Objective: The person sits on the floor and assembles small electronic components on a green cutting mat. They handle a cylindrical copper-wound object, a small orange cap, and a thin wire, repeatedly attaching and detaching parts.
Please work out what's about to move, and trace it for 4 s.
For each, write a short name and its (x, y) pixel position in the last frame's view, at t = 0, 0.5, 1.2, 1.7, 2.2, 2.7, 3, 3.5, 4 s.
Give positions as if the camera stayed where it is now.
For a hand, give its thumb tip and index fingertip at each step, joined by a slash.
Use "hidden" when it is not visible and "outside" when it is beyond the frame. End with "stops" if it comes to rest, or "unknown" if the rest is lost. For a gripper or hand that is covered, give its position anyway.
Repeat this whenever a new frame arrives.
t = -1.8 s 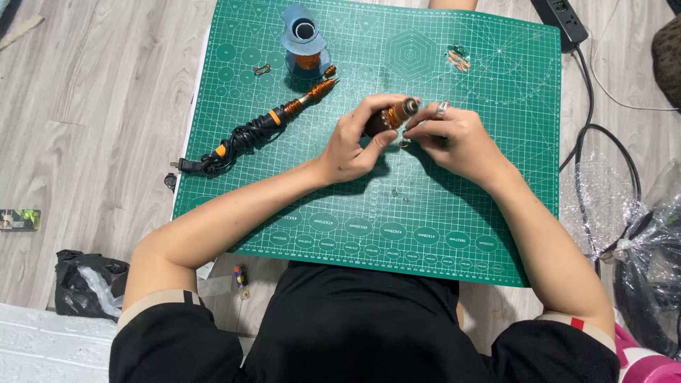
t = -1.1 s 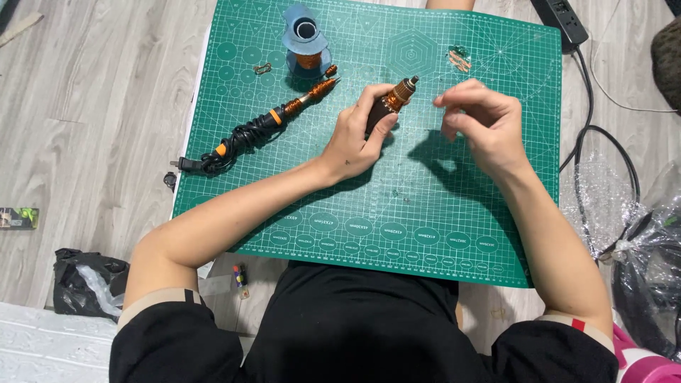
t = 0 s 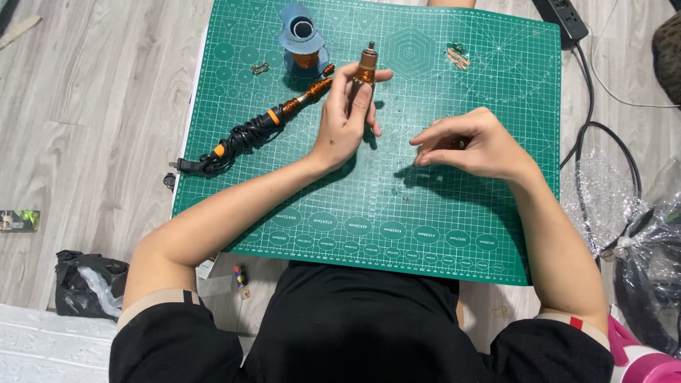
cylindrical copper-wound tool with brown grip: (361, 85) (397, 119) (397, 135) (375, 94) (390, 106) (389, 106) (383, 102) (396, 118) (407, 141)
small orange cap: (461, 143) (471, 126) (483, 105) (479, 114) (474, 125) (486, 128) (493, 129) hidden hidden
left hand: (370, 88)/(372, 65) (403, 124)/(414, 114) (403, 148)/(416, 128) (378, 98)/(387, 83) (392, 112)/(401, 95) (387, 108)/(402, 95) (382, 103)/(394, 90) (406, 127)/(410, 101) (401, 152)/(415, 114)
right hand: (423, 165)/(414, 146) (472, 83)/(475, 76) (451, 94)/(458, 83) (452, 107)/(454, 88) (470, 106)/(484, 52) (418, 126)/(414, 115) (425, 124)/(406, 119) (427, 134)/(418, 131) (429, 118)/(427, 116)

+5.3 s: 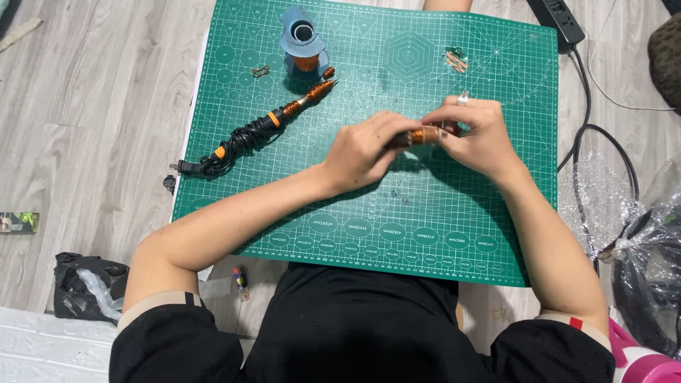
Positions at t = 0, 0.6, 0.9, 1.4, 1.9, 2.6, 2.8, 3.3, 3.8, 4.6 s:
cylindrical copper-wound tool with brown grip: (409, 137) (406, 140) (414, 158) (398, 127) (412, 154) (409, 140) (406, 136) (395, 117) (409, 145) (390, 109)
small orange cap: (452, 128) (444, 146) (440, 156) (432, 171) (429, 162) (425, 148) (425, 148) hidden hidden hidden
left hand: (407, 141)/(419, 122) (402, 143)/(416, 127) (410, 155)/(426, 145) (395, 134)/(409, 112) (409, 148)/(425, 137) (397, 145)/(416, 127) (402, 138)/(415, 124) (404, 131)/(410, 103) (399, 135)/(425, 131) (396, 121)/(404, 96)
right hand: (425, 126)/(424, 124) (421, 128)/(420, 133) (426, 128)/(430, 128) (418, 137)/(417, 140) (430, 128)/(430, 130) (479, 107)/(476, 94) (438, 149)/(433, 115) (434, 115)/(443, 101) (438, 134)/(422, 123) (438, 128)/(433, 136)

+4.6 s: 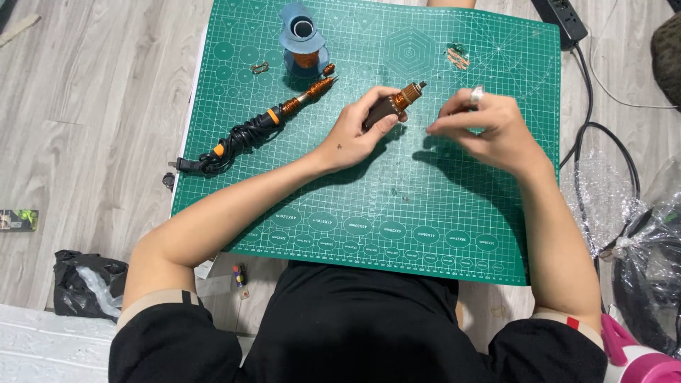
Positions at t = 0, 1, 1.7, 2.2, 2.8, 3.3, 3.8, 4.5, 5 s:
cylindrical copper-wound tool with brown grip: (389, 105) (386, 105) (358, 85) (358, 85) (347, 81) (359, 86) (358, 85) (359, 86) (342, 80)
small orange cap: hidden hidden hidden hidden hidden (465, 154) (481, 132) (503, 102) (498, 107)
thin wire: (427, 130) (416, 140) (425, 144) hidden hidden hidden (438, 162) (526, 56) (540, 47)
left hand: (396, 117)/(404, 92) (395, 114)/(399, 87) (373, 95)/(369, 65) (372, 95)/(366, 66) (362, 88)/(352, 60) (373, 94)/(368, 67) (372, 93)/(366, 67) (371, 95)/(366, 69) (354, 86)/(342, 63)
right hand: (439, 124)/(433, 133) (429, 127)/(423, 136) (436, 145)/(425, 140) (459, 112)/(467, 106) (463, 104)/(458, 93) (455, 174)/(444, 158) (453, 159)/(449, 129) (520, 59)/(519, 52) (508, 62)/(510, 59)

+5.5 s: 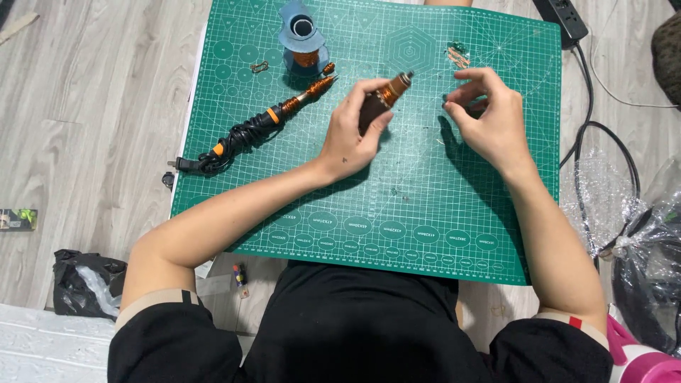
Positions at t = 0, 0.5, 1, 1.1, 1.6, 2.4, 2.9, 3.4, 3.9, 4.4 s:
cylindrical copper-wound tool with brown grip: (379, 102) (385, 108) (388, 111) (387, 109) (403, 129) (412, 136) (399, 117) (409, 136) (394, 108) (409, 135)
small orange cap: (488, 113) (477, 119) hidden hidden hidden (465, 118) hidden hidden hidden hidden
left hand: (392, 113)/(391, 81) (394, 120)/(397, 91) (400, 120)/(403, 93) (400, 119)/(403, 92) (408, 139)/(421, 112) (412, 145)/(422, 123) (400, 130)/(408, 103) (409, 141)/(418, 121) (397, 119)/(404, 92) (407, 142)/(419, 119)
right hand: (451, 107)/(456, 77) (451, 104)/(456, 78) (424, 115)/(425, 99) (427, 117)/(423, 113) (434, 116)/(419, 122) (432, 119)/(431, 116) (424, 124)/(419, 126) (429, 113)/(429, 115) (425, 126)/(422, 123) (430, 117)/(432, 120)

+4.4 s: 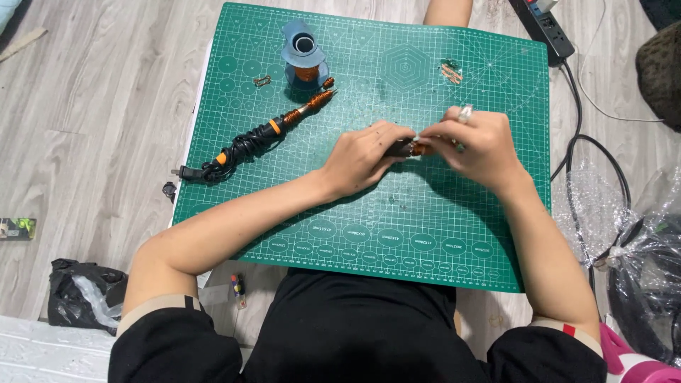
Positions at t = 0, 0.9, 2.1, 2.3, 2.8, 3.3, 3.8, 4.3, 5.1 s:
cylindrical copper-wound tool with brown grip: (405, 148) (401, 146) (393, 127) (393, 128) (410, 152) (387, 119) (386, 117) (379, 110) (381, 112)
small orange cap: hidden hidden (423, 153) (443, 131) (448, 136) hidden hidden hidden hidden
thin wire: hidden hidden (412, 148) (413, 148) (416, 146) (418, 145) (429, 137) (427, 132) (426, 124)
left hand: (404, 155)/(414, 133) (400, 150)/(413, 133) (401, 137)/(406, 112) (403, 138)/(407, 114) (405, 150)/(418, 140) (397, 128)/(402, 102) (395, 126)/(401, 101) (387, 116)/(390, 94) (389, 121)/(392, 97)
right hand: (425, 132)/(427, 134) (418, 137)/(426, 148) (428, 142)/(437, 114) (414, 146)/(426, 122) (428, 130)/(425, 123) (427, 143)/(424, 141) (434, 130)/(440, 116) (431, 125)/(429, 109) (429, 138)/(441, 126)

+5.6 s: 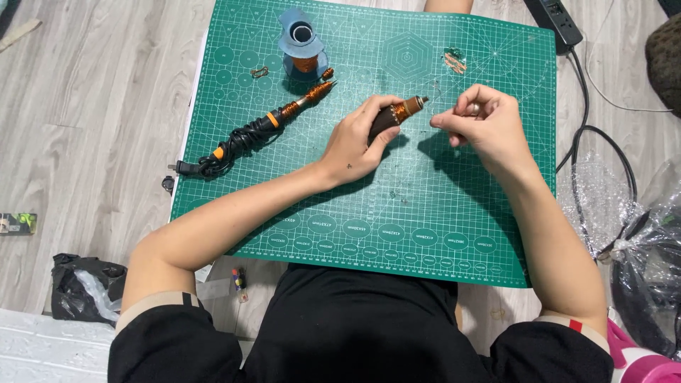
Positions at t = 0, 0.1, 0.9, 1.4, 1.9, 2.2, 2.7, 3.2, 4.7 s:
cylindrical copper-wound tool with brown grip: (389, 116) (385, 110) (381, 106) (379, 105) (381, 109) (396, 128) (366, 98) (382, 113) (367, 100)
thin wire: (435, 94) (435, 96) (412, 140) (437, 93) (452, 91) hidden hidden hidden (403, 174)
left hand: (397, 125)/(404, 100) (395, 120)/(399, 95) (390, 115)/(395, 91) (389, 112)/(390, 90) (391, 116)/(393, 93) (404, 137)/(411, 112) (379, 105)/(374, 80) (394, 122)/(396, 95) (371, 102)/(372, 82)
right hand: (438, 121)/(456, 114) (439, 121)/(457, 113) (433, 129)/(420, 142) (446, 104)/(445, 92) (459, 98)/(453, 89) (440, 115)/(431, 121) (451, 111)/(452, 107) (461, 93)/(454, 88) (416, 172)/(406, 167)

